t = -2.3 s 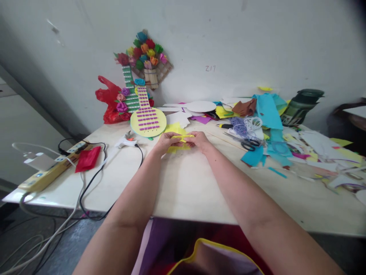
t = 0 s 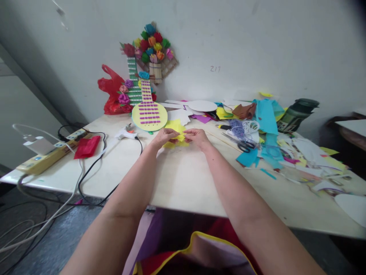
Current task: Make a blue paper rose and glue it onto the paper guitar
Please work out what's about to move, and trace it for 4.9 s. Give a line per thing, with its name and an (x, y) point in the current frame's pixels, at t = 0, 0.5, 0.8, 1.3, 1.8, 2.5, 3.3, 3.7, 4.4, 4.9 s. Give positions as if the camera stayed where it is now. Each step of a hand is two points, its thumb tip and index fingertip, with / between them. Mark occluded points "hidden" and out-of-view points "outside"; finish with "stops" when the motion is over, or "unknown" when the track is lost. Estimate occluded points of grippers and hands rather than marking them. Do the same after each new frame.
left hand: (179, 136)/(179, 137) (181, 136)/(177, 140) (181, 137)/(176, 141) (182, 137)/(177, 140) (183, 137)/(179, 141) (181, 135)/(172, 140) (179, 133)/(173, 138) (182, 132)/(174, 138) (189, 136)/(177, 139) (187, 136)/(175, 139)
right hand: (182, 136)/(183, 133) (186, 128)/(184, 133) (184, 132)/(186, 137) (183, 133)/(186, 137) (182, 134)/(185, 137) (185, 132)/(187, 135) (186, 131)/(190, 135) (181, 134)/(186, 138) (184, 138)/(187, 139) (183, 135)/(188, 138)

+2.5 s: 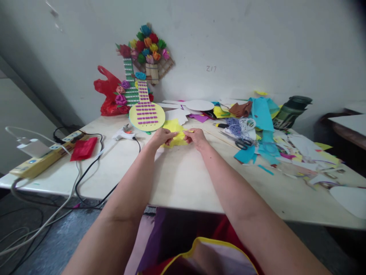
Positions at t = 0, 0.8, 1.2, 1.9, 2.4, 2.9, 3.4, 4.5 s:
yellow paper piece: (179, 137) (179, 136) (177, 137) (180, 140) (180, 138) (180, 138) (181, 137) (183, 131)
left hand: (179, 134)/(170, 140) (176, 132)/(170, 138) (179, 131)/(172, 137) (187, 135)/(175, 139) (185, 135)/(173, 138) (182, 134)/(173, 138) (183, 135)/(173, 139) (173, 125)/(168, 132)
right hand: (183, 131)/(185, 134) (184, 130)/(187, 134) (179, 133)/(184, 137) (181, 137)/(185, 138) (180, 134)/(185, 137) (182, 131)/(184, 136) (183, 130)/(185, 136) (189, 126)/(189, 132)

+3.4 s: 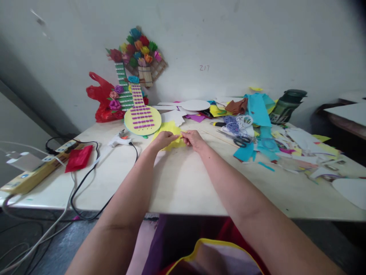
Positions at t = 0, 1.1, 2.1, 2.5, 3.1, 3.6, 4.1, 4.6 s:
yellow paper piece: (178, 139) (181, 133) (181, 137) (181, 136) (179, 136) (201, 126) (204, 129) (208, 131)
left hand: (180, 137)/(170, 141) (170, 128)/(164, 135) (181, 139)/(174, 142) (177, 135)/(171, 139) (171, 128)/(167, 134) (169, 128)/(167, 133) (167, 136)/(166, 135) (169, 139)/(169, 136)
right hand: (179, 132)/(182, 138) (185, 128)/(186, 134) (179, 134)/(182, 138) (181, 130)/(185, 136) (178, 140)/(181, 141) (197, 130)/(198, 128) (198, 128)/(199, 127) (178, 142)/(175, 136)

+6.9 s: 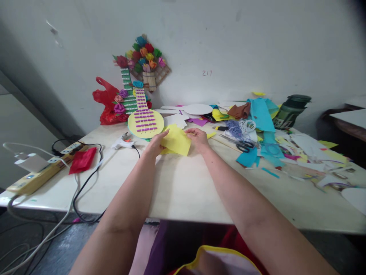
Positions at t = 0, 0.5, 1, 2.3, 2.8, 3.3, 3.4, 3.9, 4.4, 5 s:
yellow paper sheet: (176, 141) (175, 137) (179, 150) (179, 150) (179, 150) (177, 150) (177, 150) (177, 151) (178, 151) (177, 155)
left hand: (170, 132)/(171, 134) (171, 133)/(170, 132) (163, 128)/(172, 138) (175, 141)/(176, 138) (174, 140)/(175, 138) (172, 135)/(176, 138) (174, 136)/(176, 140) (175, 139)/(173, 141) (176, 139)/(173, 142) (177, 141)/(175, 147)
right hand: (187, 134)/(186, 132) (186, 131)/(186, 136) (184, 142)/(184, 141) (184, 141)/(183, 138) (185, 139)/(182, 139) (182, 141)/(182, 137) (182, 141)/(181, 137) (182, 138)/(181, 138) (182, 140)/(184, 142) (181, 143)/(181, 144)

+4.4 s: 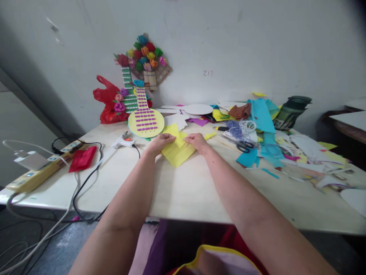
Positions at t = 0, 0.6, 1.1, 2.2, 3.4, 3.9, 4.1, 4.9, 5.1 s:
yellow paper sheet: (178, 150) (178, 154) (179, 155) (179, 155) (179, 142) (180, 143) (181, 144) stops
left hand: (176, 138)/(174, 141) (178, 141)/(176, 146) (178, 143)/(173, 148) (178, 145)/(174, 147) (176, 134)/(173, 137) (177, 135)/(173, 138) (178, 138)/(172, 142) (177, 141)/(168, 146) (177, 141)/(168, 146)

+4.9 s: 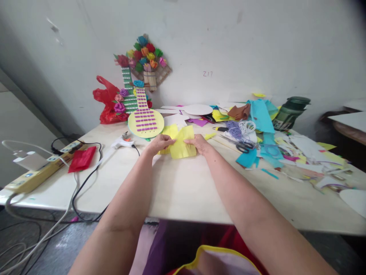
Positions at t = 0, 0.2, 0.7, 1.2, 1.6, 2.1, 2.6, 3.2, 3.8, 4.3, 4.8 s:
left hand: (176, 141)/(168, 146) (176, 142)/(167, 147) (175, 135)/(172, 142) (176, 137)/(172, 142) (174, 136)/(172, 140) (174, 135)/(172, 138) (172, 135)/(171, 137) (172, 135)/(170, 138) (170, 135)/(172, 138) (168, 133)/(171, 138) (174, 135)/(171, 140)
right hand: (183, 142)/(183, 139) (183, 142)/(183, 139) (181, 147)/(181, 143) (179, 148)/(179, 144) (179, 142)/(179, 142) (178, 143)/(178, 140) (180, 139)/(177, 132) (182, 140)/(179, 137) (184, 140)/(181, 140) stops

